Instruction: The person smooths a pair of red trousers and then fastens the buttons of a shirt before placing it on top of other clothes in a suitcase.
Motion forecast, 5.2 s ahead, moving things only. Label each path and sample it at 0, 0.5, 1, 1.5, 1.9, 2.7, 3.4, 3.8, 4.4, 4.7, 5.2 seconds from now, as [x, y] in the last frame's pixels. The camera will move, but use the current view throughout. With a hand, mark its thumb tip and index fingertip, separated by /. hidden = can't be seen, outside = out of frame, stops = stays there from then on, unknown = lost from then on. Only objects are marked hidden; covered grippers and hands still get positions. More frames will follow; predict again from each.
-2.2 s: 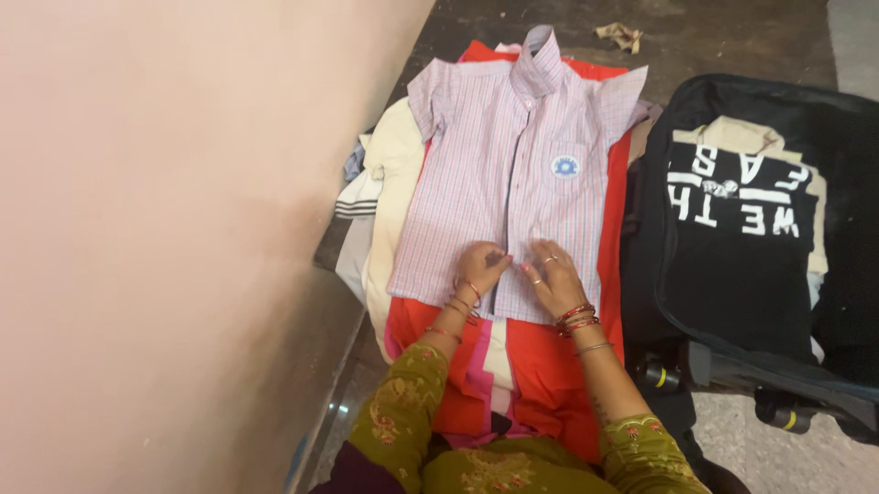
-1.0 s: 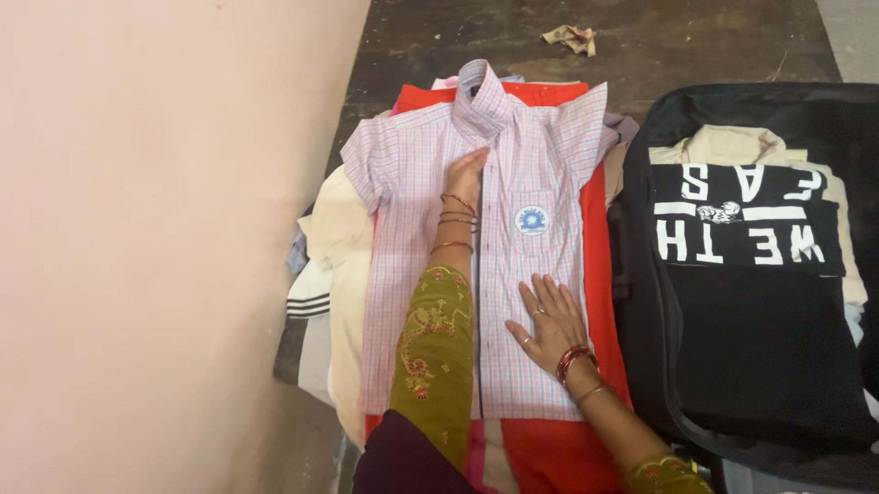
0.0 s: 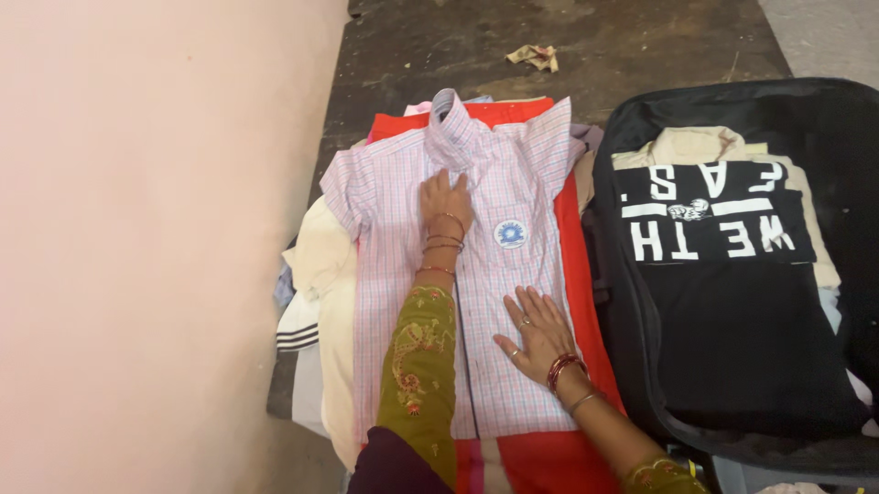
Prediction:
pink checked short-sleeve shirt: [456, 269] [455, 268] [458, 263] [454, 263] [458, 259] [462, 265] [462, 265] [462, 265] [480, 258] [474, 259] [468, 261]
left hand: [465, 195]/[459, 171] [460, 168]/[431, 159] [449, 160]/[437, 166] [449, 155]/[431, 158] [498, 188]/[471, 150] [493, 265]/[467, 230] [492, 328]/[471, 285] [498, 328]/[472, 284] stops
right hand: [497, 336]/[510, 296] [498, 331]/[510, 293] [501, 330]/[512, 294] [500, 331]/[510, 294] [500, 331]/[512, 295] [505, 333]/[515, 296] [501, 327]/[513, 292] [550, 208]/[571, 191] [576, 128]/[589, 122] [557, 127]/[600, 91] [535, 177]/[564, 146]

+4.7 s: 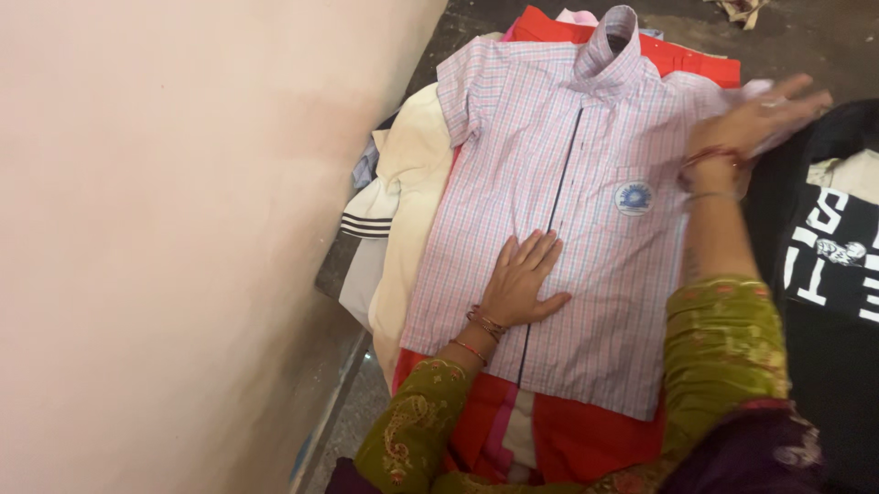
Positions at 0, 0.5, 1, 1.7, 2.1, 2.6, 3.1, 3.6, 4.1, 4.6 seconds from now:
left hand: [567, 295]/[555, 240] [567, 296]/[555, 242] [560, 277]/[545, 244] [419, 76]/[381, 76] [532, 169]/[511, 128] [524, 315]/[503, 229] [509, 391]/[498, 280] [513, 396]/[480, 300] [509, 407]/[514, 388] [495, 376]/[491, 363]
right hand: [707, 107]/[785, 81] [660, 155]/[709, 132] [565, 203]/[604, 169] [570, 201]/[609, 171] [572, 201]/[608, 172] [573, 207]/[610, 174] [578, 258]/[626, 225] [559, 373]/[604, 329] [529, 426]/[535, 378] [520, 412]/[522, 373]

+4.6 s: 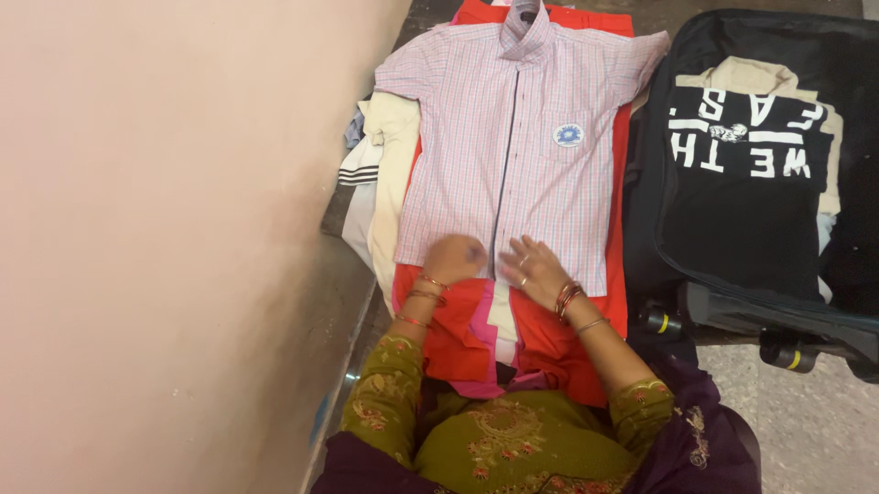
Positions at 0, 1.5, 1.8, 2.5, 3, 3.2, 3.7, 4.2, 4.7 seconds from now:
pink checked short-sleeve shirt: [510, 156] [503, 157] [507, 161] [507, 161] [507, 161] [506, 161] [503, 169] [495, 178] [497, 177]
left hand: [483, 259]/[479, 253] [406, 239]/[386, 233] [504, 245]/[484, 202] [512, 246]/[488, 198] [513, 240]/[487, 204] [514, 211]/[494, 199] [535, 181]/[535, 170] [474, 151]/[471, 156] [511, 125]/[512, 109]
right hand: [505, 271]/[503, 249] [549, 298]/[540, 267] [523, 251]/[545, 210] [525, 215]/[553, 184] [535, 238]/[558, 208] [536, 261]/[559, 225] [552, 255]/[584, 223] [546, 252]/[577, 223] [543, 178]/[566, 148]

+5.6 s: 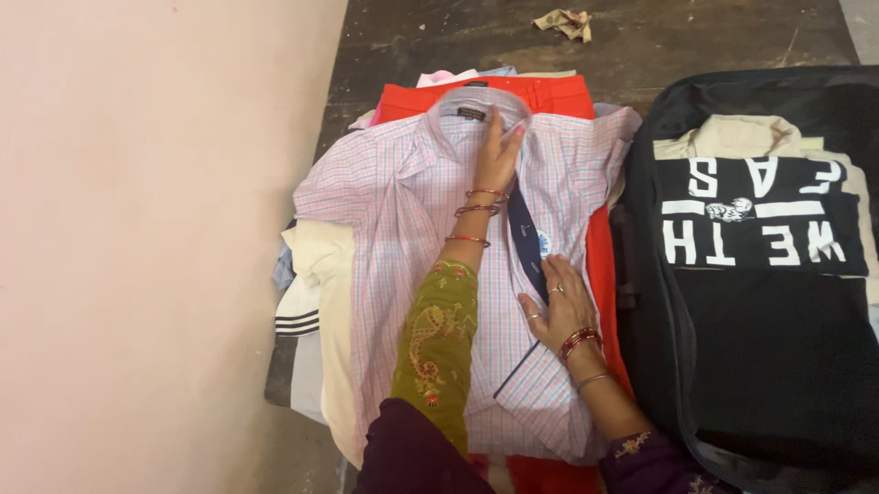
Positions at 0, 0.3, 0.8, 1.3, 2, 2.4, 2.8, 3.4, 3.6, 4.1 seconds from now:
pink checked short-sleeve shirt: [470, 274] [465, 275] [472, 272] [474, 266] [467, 275] [472, 274] [472, 274] [487, 269] stops
left hand: [519, 133]/[498, 111] [497, 172]/[495, 170] [464, 208]/[443, 177] [447, 358]/[430, 312] [383, 373]/[327, 362] [449, 368]/[409, 323] [450, 351]/[405, 306] [446, 356]/[400, 307] stops
right hand: [525, 296]/[548, 260] [525, 299]/[547, 264] [524, 301]/[547, 265] [526, 304]/[550, 267] [563, 385]/[579, 341] [525, 363]/[546, 316] [501, 218]/[525, 196] [417, 173]/[412, 144] [424, 163]/[425, 152] [474, 157]/[476, 116]

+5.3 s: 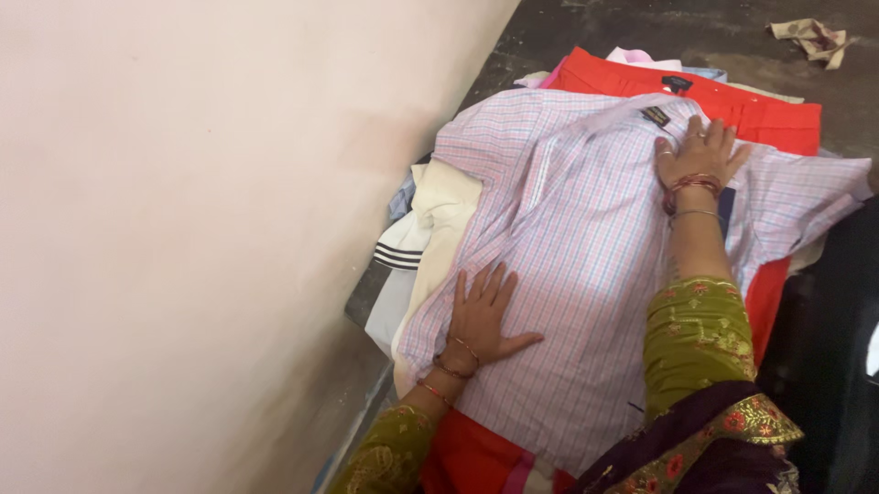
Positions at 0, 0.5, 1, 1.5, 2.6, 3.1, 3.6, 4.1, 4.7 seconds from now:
black T-shirt with white lettering: [862, 398] [862, 398] [862, 398] [862, 398] [862, 398] outside outside outside outside
left hand: [540, 337]/[510, 274] [546, 338]/[517, 275] [550, 335]/[519, 273] [534, 436]/[490, 334] outside outside outside outside outside
right hand: [660, 143]/[699, 123] [643, 256]/[694, 225] [620, 428]/[667, 395] [650, 489]/[663, 447] outside outside outside outside outside

